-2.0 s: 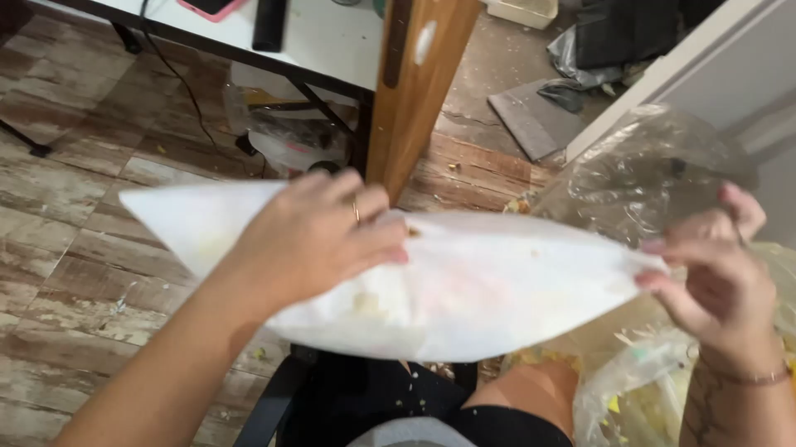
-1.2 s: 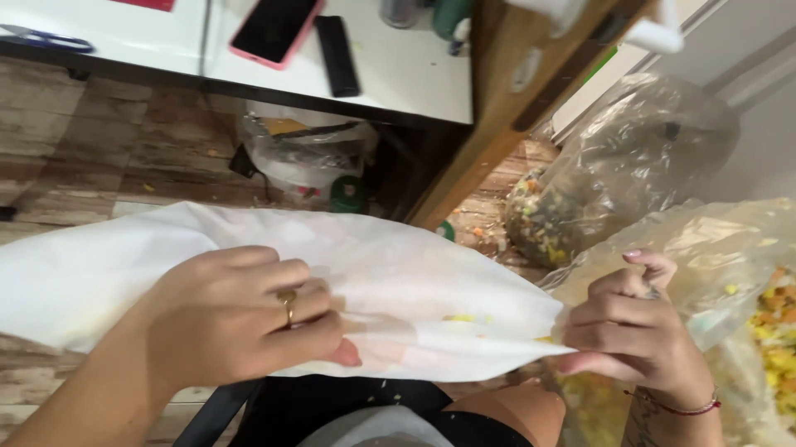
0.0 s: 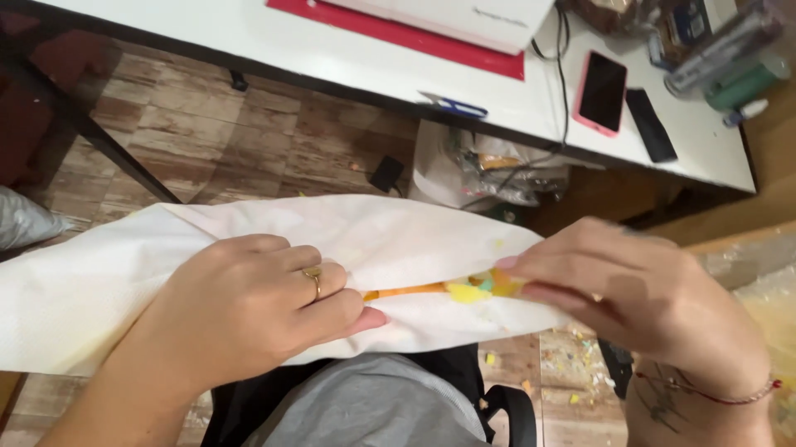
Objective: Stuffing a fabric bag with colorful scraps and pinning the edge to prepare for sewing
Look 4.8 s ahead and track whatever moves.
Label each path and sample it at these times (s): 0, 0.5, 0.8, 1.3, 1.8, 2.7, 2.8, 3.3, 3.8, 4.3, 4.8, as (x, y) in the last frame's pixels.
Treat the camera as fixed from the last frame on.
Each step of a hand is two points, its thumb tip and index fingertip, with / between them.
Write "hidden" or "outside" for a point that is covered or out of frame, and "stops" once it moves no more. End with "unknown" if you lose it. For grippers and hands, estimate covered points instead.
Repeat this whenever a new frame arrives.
white fabric bag stuffed with scraps: (292, 283) (177, 153) (166, 99) (178, 38) (207, 35) (228, 49) (228, 49) (239, 67) (244, 81) (254, 90) (263, 97)
left hand: (384, 319)/(322, 314) (271, 186)/(225, 174) (235, 130)/(201, 110) (242, 75)/(189, 47) (221, 46)/(191, 27) (259, 16)/(226, 2) (272, 9)/outside (281, 33)/(238, 15) (293, 43)/(258, 20) (301, 31)/(282, 40) (297, 45)/(288, 60)
right hand: (526, 305)/(507, 265) (356, 132)/(335, 160) (327, 123)/(313, 115) (304, 38)/(317, 37) (550, 13)/outside (465, 68)/(472, 67) (457, 82)/(459, 59) (462, 81)/(487, 95) (467, 73)/(494, 82) (474, 73)/(497, 81) (485, 77)/(502, 81)

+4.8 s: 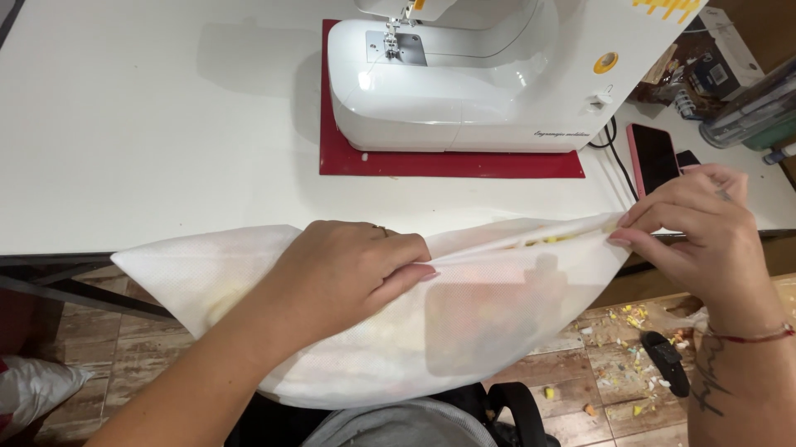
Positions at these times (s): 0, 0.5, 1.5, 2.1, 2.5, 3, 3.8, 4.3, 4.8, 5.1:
white fabric bag stuffed with scraps: (379, 310) (393, 313) (392, 304) (396, 310) (406, 308) (420, 309) (399, 317) (417, 317) stops
left hand: (427, 270)/(408, 275) (432, 271)/(410, 275) (346, 240)/(305, 247) (449, 275)/(416, 210) (444, 268)/(431, 266) (443, 259)/(431, 269) (438, 269)/(427, 274) (441, 276)/(431, 278) (436, 285)/(424, 285) (436, 291)/(429, 287)
right hand: (606, 236)/(630, 241) (458, 267)/(462, 256) (467, 251)/(475, 246) (466, 258)/(479, 258) (467, 254)/(480, 260) outside (553, 203)/(630, 176) (464, 295)/(475, 300) (453, 284)/(457, 286) (456, 291)/(458, 287)

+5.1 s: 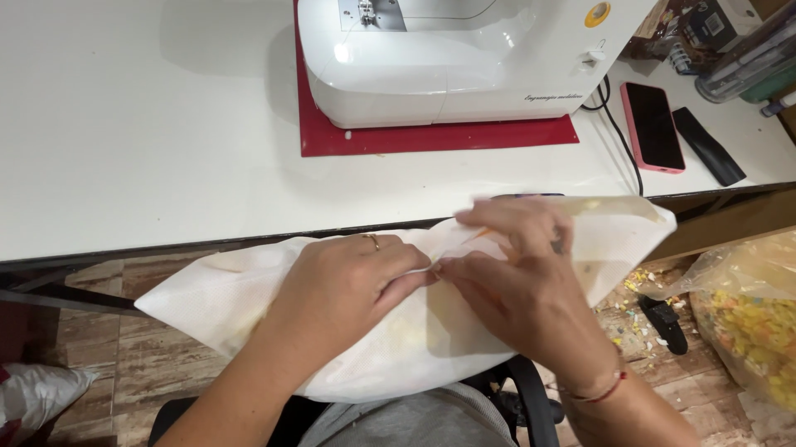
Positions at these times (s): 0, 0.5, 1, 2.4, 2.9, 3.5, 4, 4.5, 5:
white fabric bag stuffed with scraps: (404, 304) (401, 310) (392, 310) (414, 299) (405, 303) (402, 307) (380, 315) stops
green-headed sewing pin: hidden hidden hidden hidden hidden hidden (357, 268) (340, 271) (338, 282)
left hand: (425, 277)/(417, 273) (413, 270)/(409, 235) (403, 278)/(423, 285) (378, 257)/(366, 262) (363, 262)/(352, 260) (335, 263)/(331, 266) (336, 267)/(328, 269) (333, 269)/(331, 271) (329, 291)/(328, 257)

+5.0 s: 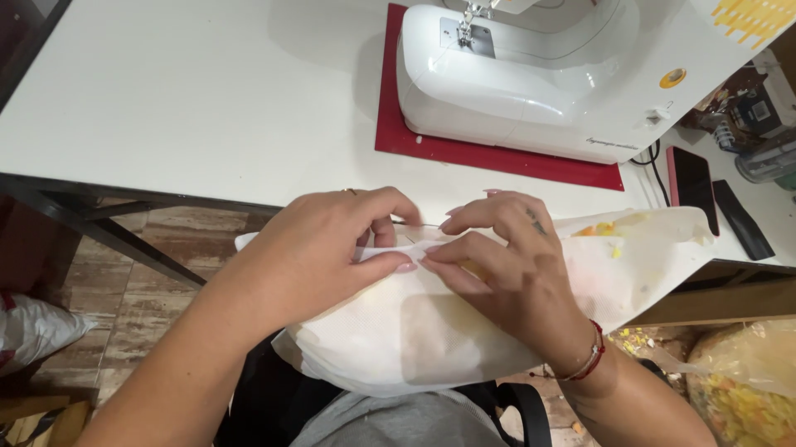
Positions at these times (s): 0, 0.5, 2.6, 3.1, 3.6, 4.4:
white fabric bag stuffed with scraps: (448, 300) (446, 304) (480, 301) (457, 301) (437, 308) (441, 306)
green-headed sewing pin: (420, 258) (429, 264) (441, 258) stops
left hand: (406, 266)/(408, 236) (388, 259)/(408, 266) (370, 280)/(346, 270) (361, 260)/(349, 264) (366, 256)/(357, 268) (340, 257)/(360, 259)

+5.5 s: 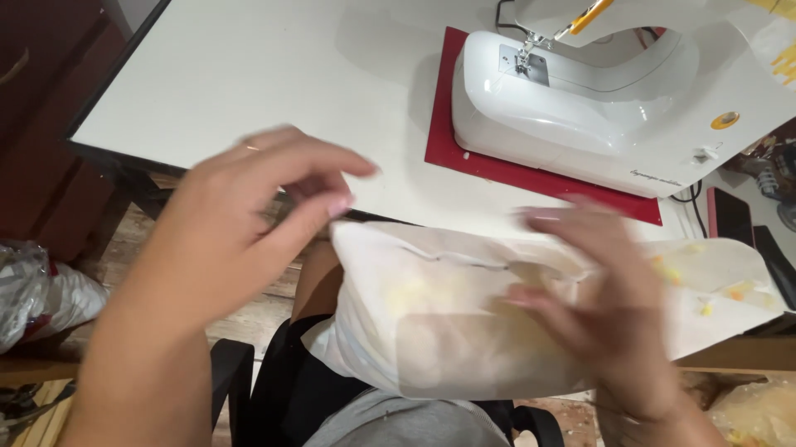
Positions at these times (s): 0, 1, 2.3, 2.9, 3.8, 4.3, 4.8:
white fabric bag stuffed with scraps: (510, 310) (456, 292) (441, 282) (469, 284) (463, 293) (456, 297) (449, 291)
left hand: (350, 214)/(376, 187) (434, 244)/(405, 225) (601, 331)/(614, 272) (606, 246)/(595, 265) (611, 291)/(594, 276) (678, 290)/(628, 247) (516, 261)/(510, 252)
right hand: (509, 295)/(541, 222) (641, 354)/(648, 320) (714, 300)/(704, 312) (710, 302)/(719, 315) (727, 308)/(727, 326) (723, 328)/(732, 319) (731, 314)/(692, 285)

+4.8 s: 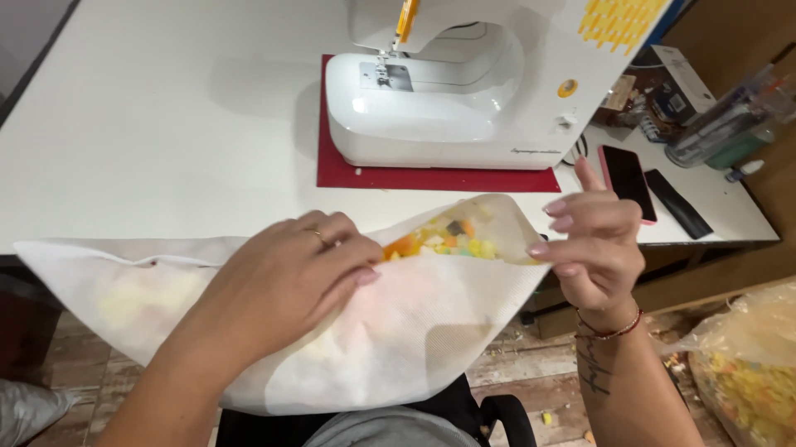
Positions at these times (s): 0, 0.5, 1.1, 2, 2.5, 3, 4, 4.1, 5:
white fabric bag stuffed with scraps: (317, 313) (308, 318) (310, 322) (325, 320) (344, 312) (345, 305) (359, 310) (357, 310) (350, 298)
left hand: (370, 267)/(366, 260) (361, 292)/(323, 286) (374, 305)/(315, 296) (385, 286)/(369, 268) (425, 293)/(411, 257) (386, 273)/(411, 277) (427, 275)/(399, 279) (428, 276)/(402, 278) (411, 267)/(401, 275)
right hand: (566, 268)/(538, 248) (571, 291)/(562, 299) (552, 331)/(551, 314) (525, 244)/(566, 254) (538, 270)/(575, 257) (537, 266)/(581, 258) (558, 253)/(555, 242) (527, 254)/(517, 231) (469, 284)/(474, 264)

